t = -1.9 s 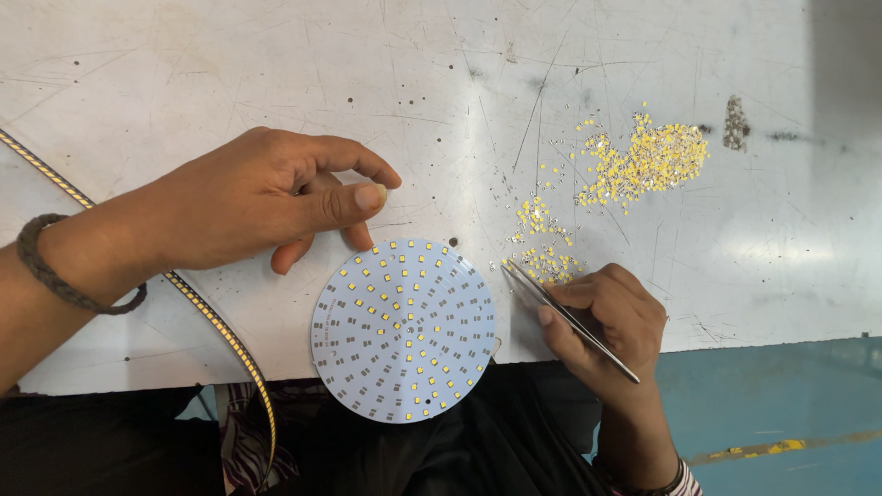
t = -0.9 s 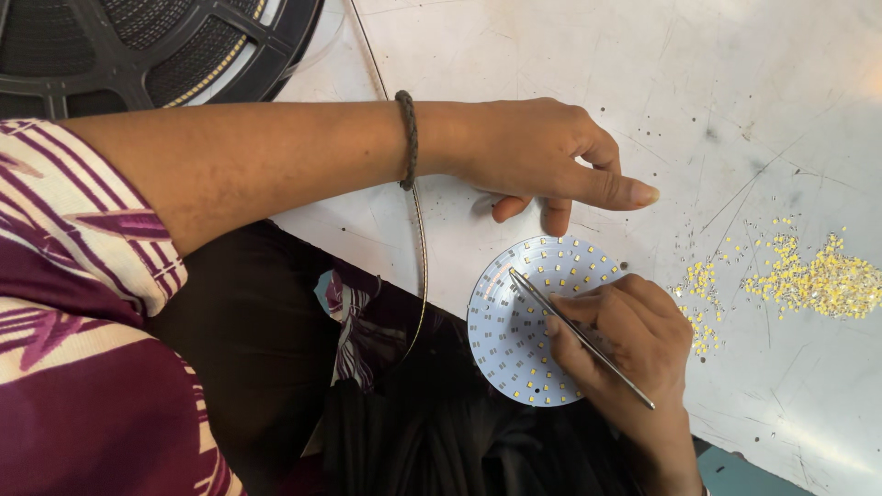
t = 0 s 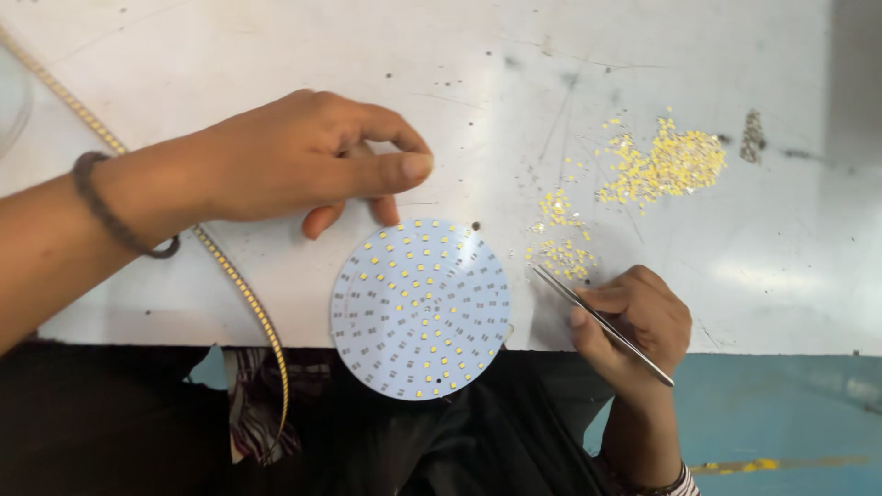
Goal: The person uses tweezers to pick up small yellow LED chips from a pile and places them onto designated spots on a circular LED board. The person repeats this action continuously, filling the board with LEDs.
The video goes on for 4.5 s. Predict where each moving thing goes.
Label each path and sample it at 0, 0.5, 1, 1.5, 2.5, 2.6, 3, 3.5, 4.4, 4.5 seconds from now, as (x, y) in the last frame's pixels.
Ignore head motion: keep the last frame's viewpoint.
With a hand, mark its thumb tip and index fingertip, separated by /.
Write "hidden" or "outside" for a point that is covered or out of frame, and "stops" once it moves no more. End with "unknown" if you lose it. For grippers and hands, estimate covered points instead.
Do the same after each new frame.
metal tweezers: (602, 325) (594, 320) (586, 322) (424, 319) (597, 312) (601, 313) (593, 310) (592, 311) (500, 323) (468, 310)
right hand: (572, 308)/(592, 301) (560, 302)/(581, 293) (547, 301)/(564, 295) (389, 303)/(401, 295) (564, 288)/(587, 289) (563, 287)/(586, 285) (559, 288)/(584, 283) (558, 291)/(581, 285) (469, 313)/(481, 294) (435, 315)/(445, 292)

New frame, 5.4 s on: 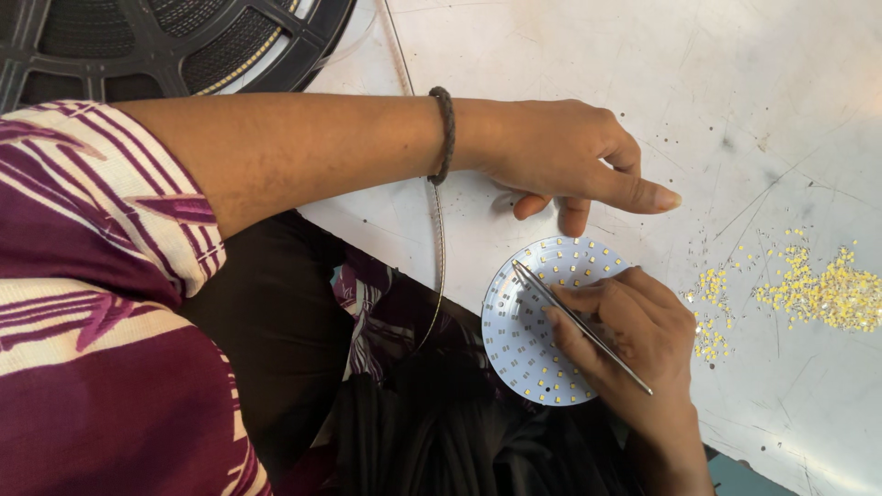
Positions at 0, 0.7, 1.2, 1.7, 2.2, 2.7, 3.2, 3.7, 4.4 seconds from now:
metal tweezers: (583, 327) (737, 433) (757, 417) (745, 406) (668, 374) (627, 351) (687, 378) (752, 412) (667, 371)
left hand: (674, 214)/(611, 208) (675, 213)/(632, 213) (659, 214)/(617, 215) (653, 212)/(614, 215) (659, 213)/(604, 206) (669, 214)/(607, 207) (668, 219)/(613, 209) (664, 223)/(619, 221) (656, 222)/(606, 214)
right hand: (556, 313)/(576, 302) (725, 379)/(742, 386) (732, 380)/(749, 387) (720, 373)/(741, 380) (628, 365)/(643, 345) (591, 344)/(603, 324) (642, 352)/(660, 336) (721, 382)/(742, 383) (630, 353)/(647, 341)

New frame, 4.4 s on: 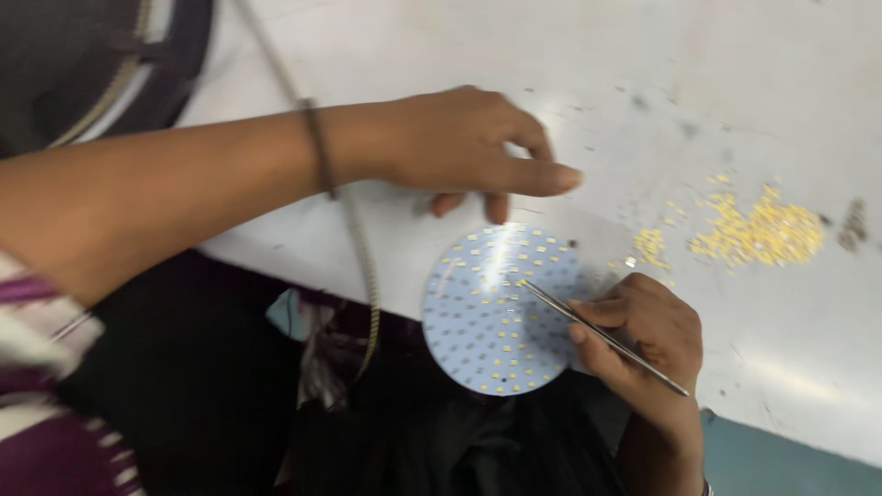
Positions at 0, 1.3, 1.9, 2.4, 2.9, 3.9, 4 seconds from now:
metal tweezers: (606, 339) (676, 355) (676, 355) (674, 354) (671, 352) (527, 325) (527, 326)
left hand: (563, 193)/(527, 186) (570, 198)/(538, 200) (573, 201)/(545, 198) (572, 202)/(547, 197) (575, 200)/(547, 195) (563, 193)/(522, 190) (563, 192)/(523, 189)
right hand: (569, 326)/(585, 311) (649, 334)/(667, 332) (641, 332)/(661, 326) (642, 332)/(661, 328) (640, 331)/(660, 328) (494, 322)/(508, 300) (494, 323)/(506, 300)

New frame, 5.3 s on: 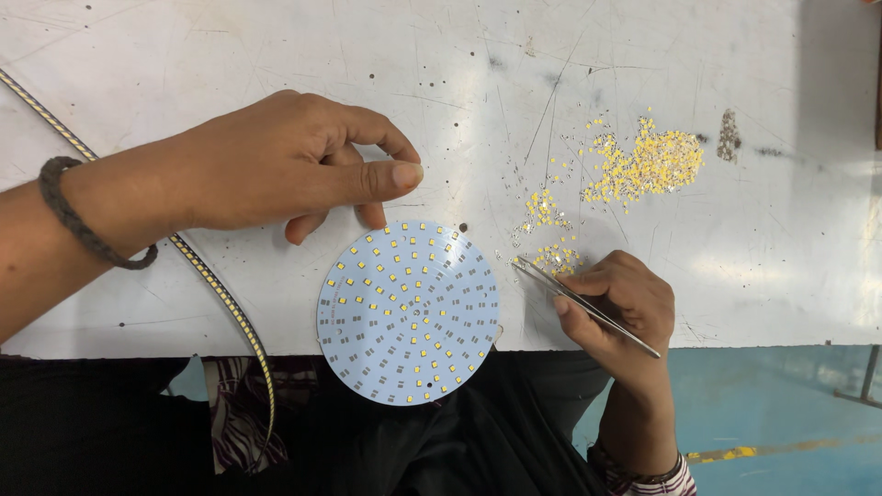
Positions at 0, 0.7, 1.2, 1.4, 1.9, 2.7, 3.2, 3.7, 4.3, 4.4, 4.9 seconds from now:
metal tweezers: (587, 307) (593, 306) (586, 307) (586, 309) (596, 309) (535, 329) (411, 320) (467, 316) (592, 317) (588, 315) (582, 318)
left hand: (416, 178)/(405, 177) (413, 181)/(406, 176) (416, 181)/(404, 179) (415, 183)/(406, 178) (416, 183)/(405, 178) (408, 187)/(397, 175) (394, 179)/(377, 173) (390, 179)/(377, 168) (423, 177)/(407, 176) (425, 177)/(410, 175) (412, 180)/(405, 177)
right hand: (552, 295)/(572, 287) (556, 293)/(574, 283) (552, 296)/(569, 287) (552, 299)/(569, 287) (560, 298)/(574, 286) (499, 317)/(512, 298) (379, 324)/(378, 299) (421, 311)/(433, 287) (557, 298)/(575, 291) (554, 302)/(573, 292) (547, 305)/(566, 294)

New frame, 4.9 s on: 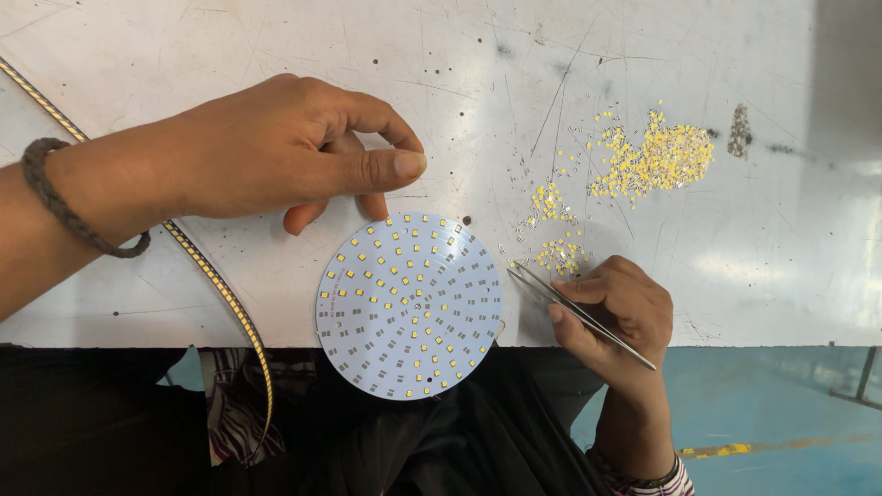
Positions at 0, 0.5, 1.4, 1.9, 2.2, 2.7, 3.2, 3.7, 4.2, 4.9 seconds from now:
metal tweezers: (583, 317) (584, 310) (443, 302) (484, 308) (632, 337) (602, 340) (580, 314) (603, 372) (845, 226) (860, 179)
round white LED board: (409, 306) (409, 306) (409, 306) (409, 306) (409, 306) (423, 283) (417, 244) (392, 239) stops
pile of small yellow LED chips: (652, 158) (652, 158) (652, 158) (652, 158) (652, 158) (652, 158) (652, 158) (652, 158) (686, 164) (687, 160)
left hand: (416, 170)/(408, 169) (421, 167)/(406, 162) (403, 154)/(378, 159) (403, 161)/(386, 154) (412, 171)/(391, 165) (405, 116)/(388, 124) (359, 71)/(362, 86) (353, 31)/(364, 76) (383, 40)/(372, 82) (391, 29)/(373, 77)
right hand: (548, 303)/(568, 292) (543, 300)/(556, 287) (410, 314)/(406, 288) (442, 308)/(448, 278) (616, 329)/(606, 315) (636, 357)/(621, 362) (621, 327)/(601, 325) (605, 373)/(595, 367) (863, 229)/(826, 239) (841, 168)/(828, 181)

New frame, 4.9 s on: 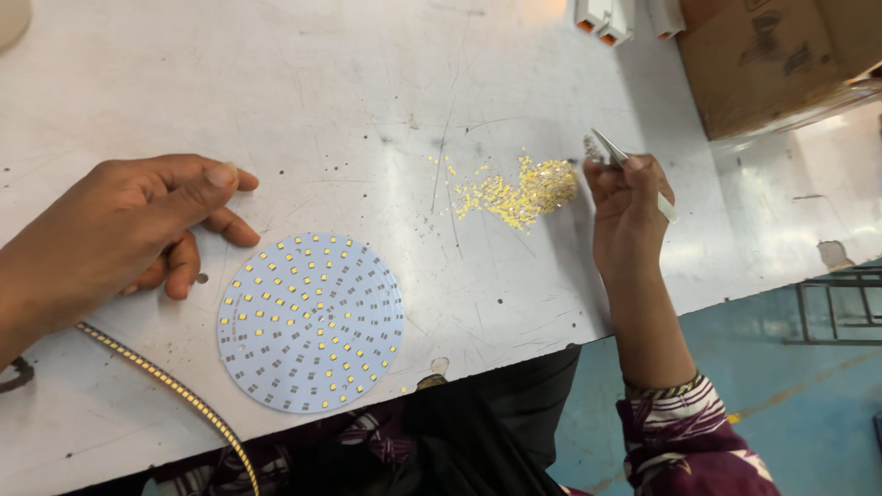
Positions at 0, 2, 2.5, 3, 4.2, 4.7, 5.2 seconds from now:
metal tweezers: (634, 174) hidden hidden hidden (461, 323) (454, 326) (468, 354)
left hand: (237, 164)/(245, 198) (289, 151)/(298, 176) (286, 151)/(297, 175) (271, 143)/(284, 172) (242, 191)/(276, 207) (245, 206)/(279, 217) (257, 214)/(271, 219)

